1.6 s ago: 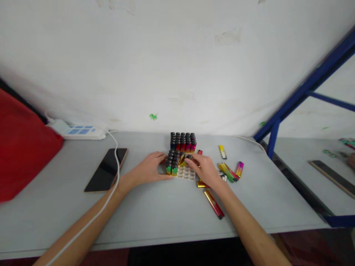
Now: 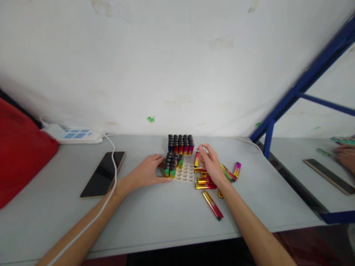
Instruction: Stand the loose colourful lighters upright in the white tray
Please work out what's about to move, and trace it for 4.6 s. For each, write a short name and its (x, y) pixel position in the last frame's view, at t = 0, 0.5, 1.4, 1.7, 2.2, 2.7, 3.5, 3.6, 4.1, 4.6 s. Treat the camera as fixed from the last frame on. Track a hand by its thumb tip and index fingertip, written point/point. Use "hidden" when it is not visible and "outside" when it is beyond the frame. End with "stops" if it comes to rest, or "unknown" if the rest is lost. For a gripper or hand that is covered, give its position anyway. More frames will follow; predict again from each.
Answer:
silver and gold lighter: (202, 154) (197, 156) (182, 164) (180, 166) (180, 166) (180, 166) (180, 166) (180, 166) (180, 166) hidden
red and gold lighter: (197, 158) (197, 158) (197, 158) (197, 157) (200, 157) (208, 153) (201, 157) (197, 156) (187, 167) (182, 168)
right hand: (198, 145)/(198, 153) (192, 153)/(198, 164) (180, 167)/(185, 170) (192, 156)/(194, 164) (198, 158)/(198, 150) (204, 146)/(206, 149) (193, 152)/(198, 163) (193, 152)/(196, 163) (181, 164)/(191, 175) (178, 169)/(183, 170)

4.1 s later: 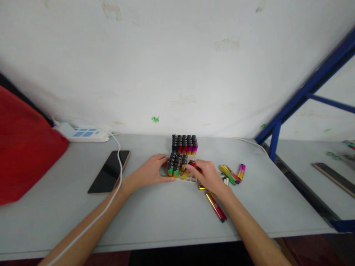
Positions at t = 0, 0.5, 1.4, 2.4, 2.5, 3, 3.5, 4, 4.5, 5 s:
purple and gold lighter: (208, 182) (208, 182) (208, 182) (211, 168) (210, 167) (207, 150) (202, 156) (198, 155) (190, 165) (185, 167)
right hand: (185, 164)/(195, 175) (181, 169)/(186, 170) (227, 192)/(226, 172) (216, 170)/(213, 166) (215, 168)/(212, 166) (205, 139)/(205, 143) (200, 146)/(202, 161) (195, 152)/(192, 159) (184, 166)/(185, 167) (180, 170)/(190, 176)

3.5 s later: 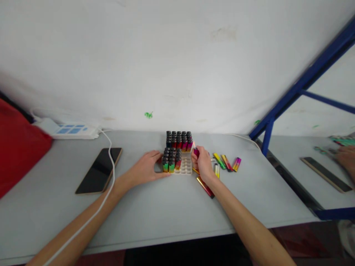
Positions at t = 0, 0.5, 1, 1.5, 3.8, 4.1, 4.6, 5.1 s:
purple and gold lighter: (196, 153) (191, 152) (184, 162) (179, 164) (175, 168) stops
green and gold lighter: (220, 161) (220, 161) (220, 161) (220, 161) (200, 150) (200, 149) (199, 153) (192, 157)
right hand: (195, 142)/(197, 158) (190, 149)/(186, 155) (178, 163)/(180, 164) (175, 167)/(185, 173) (198, 147)/(194, 142) (194, 146)/(196, 151) (195, 151)/(200, 162) (189, 153)/(194, 163)

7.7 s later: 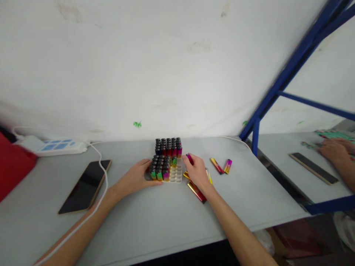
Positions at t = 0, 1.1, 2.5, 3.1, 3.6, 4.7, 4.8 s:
purple and gold lighter: (190, 159) (173, 163) (173, 163) (173, 163) (173, 163) hidden hidden
silver and gold lighter: (209, 177) hidden (191, 147) (186, 154) (192, 157) (176, 167) (175, 167)
right hand: (182, 155)/(187, 166) (181, 162)/(184, 166) (185, 144)/(194, 159) (181, 152)/(188, 164) (187, 155)/(193, 166) (173, 169)/(176, 169) (173, 169)/(177, 169)

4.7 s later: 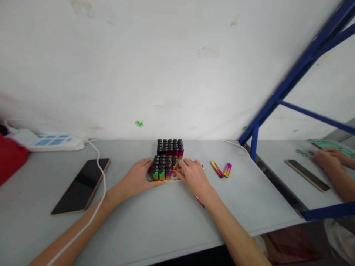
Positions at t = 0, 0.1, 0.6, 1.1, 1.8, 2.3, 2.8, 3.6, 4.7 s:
red and gold lighter: (217, 169) (217, 169) (212, 165) (206, 155) (192, 161) (195, 164) (186, 162) (177, 169) (175, 170)
purple and gold lighter: (227, 170) (227, 170) (227, 170) (227, 170) (227, 170) (227, 170) (227, 170) (227, 170) (197, 156)
right hand: (173, 171)/(177, 171) (174, 170)/(178, 171) (211, 165)/(211, 162) (204, 150)/(206, 154) (187, 155)/(188, 158) (193, 154)/(194, 169) (185, 159)/(183, 163) (167, 171)/(178, 175) (189, 150)/(193, 162)

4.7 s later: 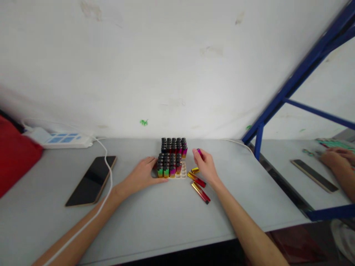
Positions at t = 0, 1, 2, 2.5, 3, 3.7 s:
silver and gold lighter: (195, 170) (195, 170) (195, 170) (199, 162) (193, 162) (196, 157)
purple and gold lighter: (200, 154) (186, 168) (176, 173) stops
right hand: (192, 148)/(196, 160) (182, 165)/(191, 174) (197, 160)/(198, 165) (198, 163)/(200, 162) (196, 149)/(194, 157) (190, 153)/(194, 163)

